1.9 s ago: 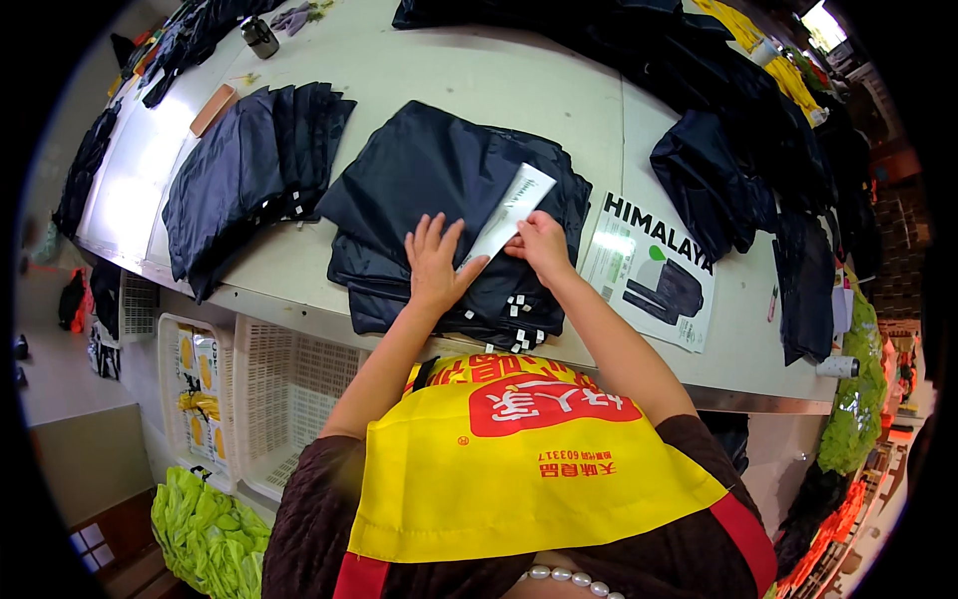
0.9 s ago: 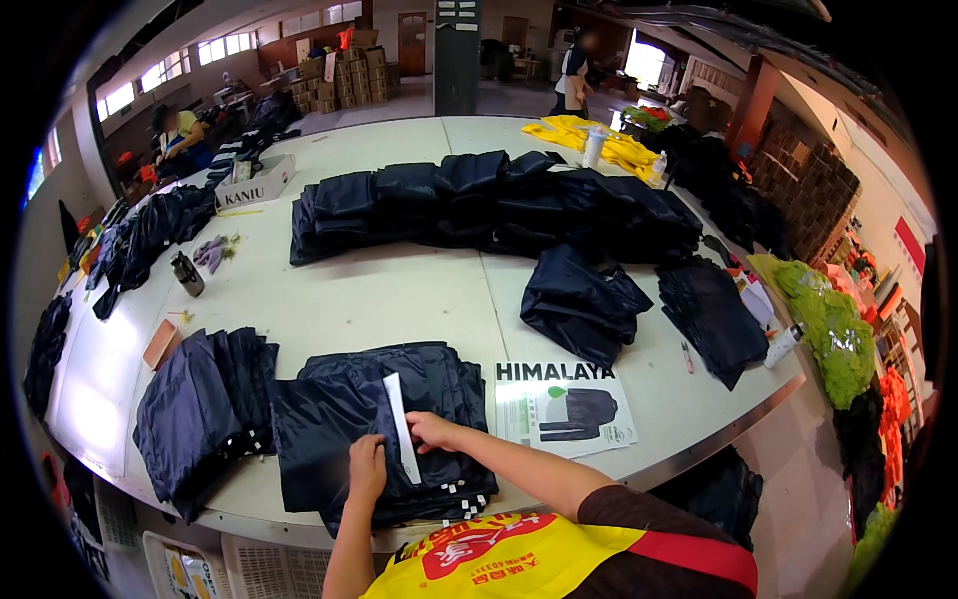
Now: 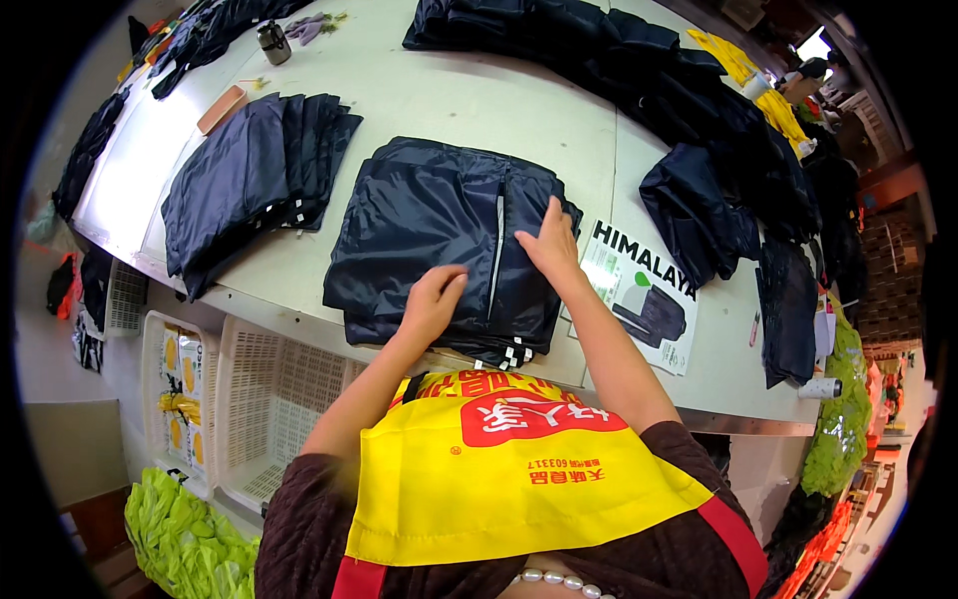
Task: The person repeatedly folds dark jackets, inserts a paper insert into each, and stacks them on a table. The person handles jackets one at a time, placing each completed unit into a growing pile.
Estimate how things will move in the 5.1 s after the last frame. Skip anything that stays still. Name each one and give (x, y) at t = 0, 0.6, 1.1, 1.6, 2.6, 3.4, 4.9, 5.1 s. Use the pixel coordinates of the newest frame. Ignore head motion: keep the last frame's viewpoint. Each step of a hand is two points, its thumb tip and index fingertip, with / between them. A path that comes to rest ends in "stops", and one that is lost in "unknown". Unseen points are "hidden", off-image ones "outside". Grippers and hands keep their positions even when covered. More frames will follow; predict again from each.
dark navy fabric pouch: (446, 247) (458, 255) (208, 130) (229, 183) stops
printed Himalaya paper insert: (639, 297) (639, 297) (639, 297) (638, 300) (661, 309) (582, 269) (514, 286) (513, 275)
left hand: (463, 283)/(464, 277) (418, 269)/(431, 262) (190, 170)/(195, 164) (459, 251)/(449, 227) (469, 243)/(463, 241) (467, 241)/(463, 240) (495, 259)/(494, 258) (484, 252)/(483, 251)
right hand: (524, 232)/(555, 197) (564, 247)/(572, 266) (638, 363)/(655, 318) (642, 364)/(655, 330) (693, 333)/(692, 333) (640, 252)/(642, 257) (533, 223)/(538, 225) (544, 215)/(538, 220)

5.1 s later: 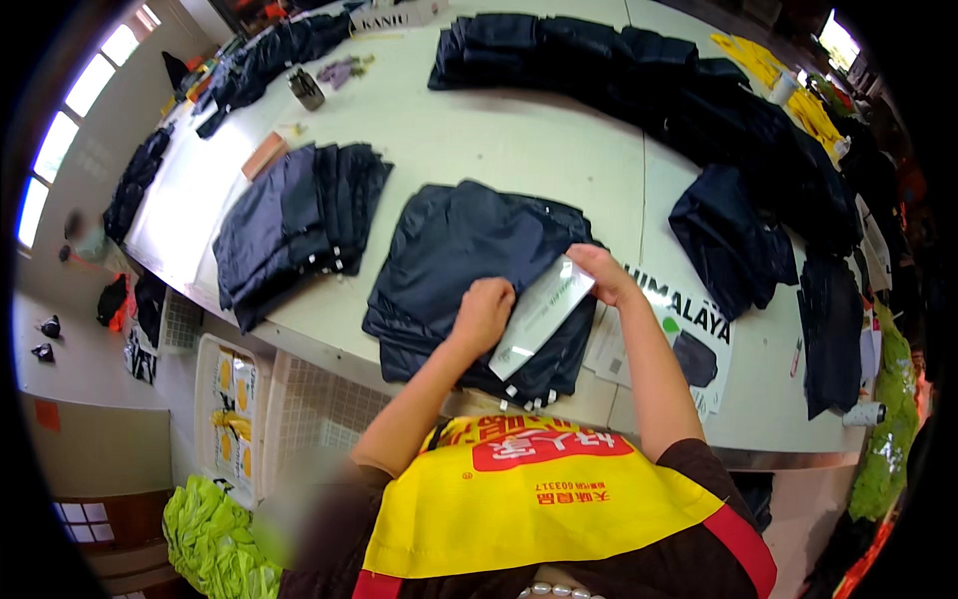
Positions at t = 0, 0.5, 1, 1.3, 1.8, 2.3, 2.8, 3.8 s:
dark navy fabric pouch: (472, 267) (469, 275) (479, 280) (468, 279) (462, 284) (470, 280) (466, 292) (246, 196)
printed Himalaya paper insert: (539, 317) (542, 302) (517, 292) (527, 291) (504, 297) (512, 302) (515, 293) hidden
left hand: (509, 297)/(509, 295) (513, 300)/(512, 296) (452, 278)/(442, 256) (388, 274)/(369, 259) (385, 273)/(363, 249) (516, 317)/(522, 281) (499, 320)/(503, 307) (258, 234)/(257, 229)
right hand: (571, 255)/(566, 260) (549, 284)/(546, 289) (526, 270)/(523, 275) (532, 270)/(523, 268) (492, 281)/(498, 279) (540, 328)/(542, 313) (529, 281)/(553, 247) (665, 381)/(688, 333)

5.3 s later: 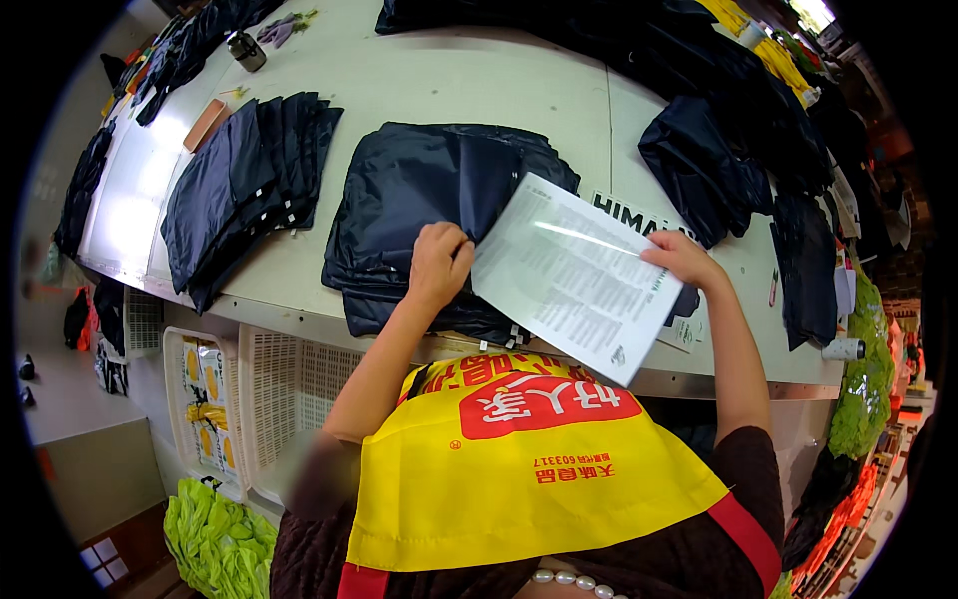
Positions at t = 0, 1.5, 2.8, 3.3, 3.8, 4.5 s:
dark navy fabric pouch: (442, 210) (434, 214) (459, 244) (228, 150) (222, 190) (222, 190)
printed Himalaya paper insert: (576, 277) (500, 232) (545, 236) (303, 122) hidden hidden
printed Himalaya paper insert: (659, 247) (659, 247) (659, 247) (659, 247) (640, 261) (597, 226)
left hand: (467, 246)/(462, 244) (472, 258)/(474, 245) (458, 287)/(492, 303) (248, 202)/(242, 189) (382, 206)/(374, 193) (459, 217)/(454, 212)
right hand: (643, 256)/(642, 258) (503, 236)/(493, 234) (573, 218)/(589, 229) (632, 307)/(646, 261) (668, 324)/(665, 316) (657, 223)/(657, 222)

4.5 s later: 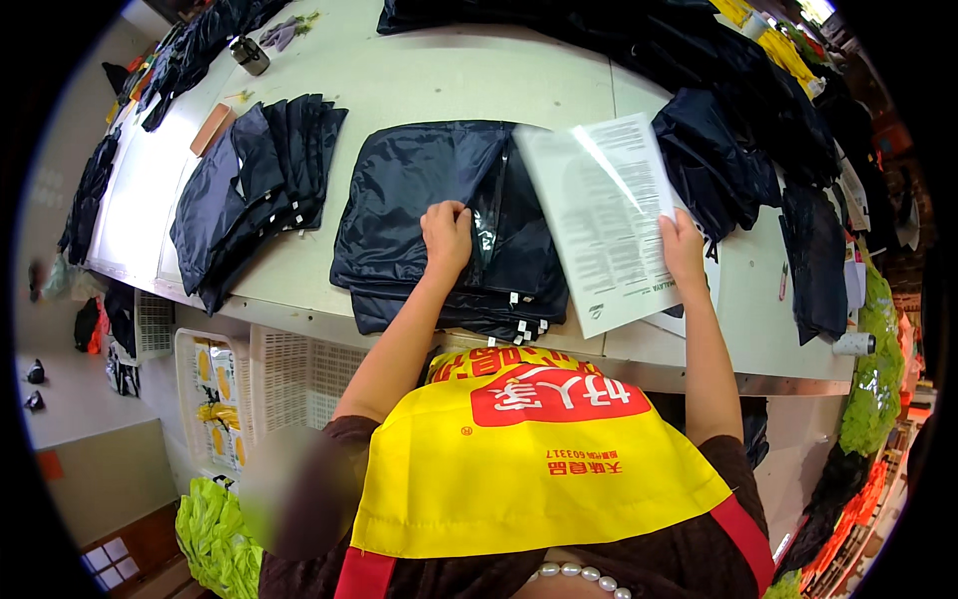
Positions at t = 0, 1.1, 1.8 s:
printed Himalaya paper insert: (603, 222) (538, 270) (502, 242)
left hand: (467, 214)/(461, 210) (490, 243)/(485, 241) (490, 243)/(499, 223)
right hand: (665, 218)/(665, 216) (583, 274)/(576, 276) (523, 268)/(507, 257)

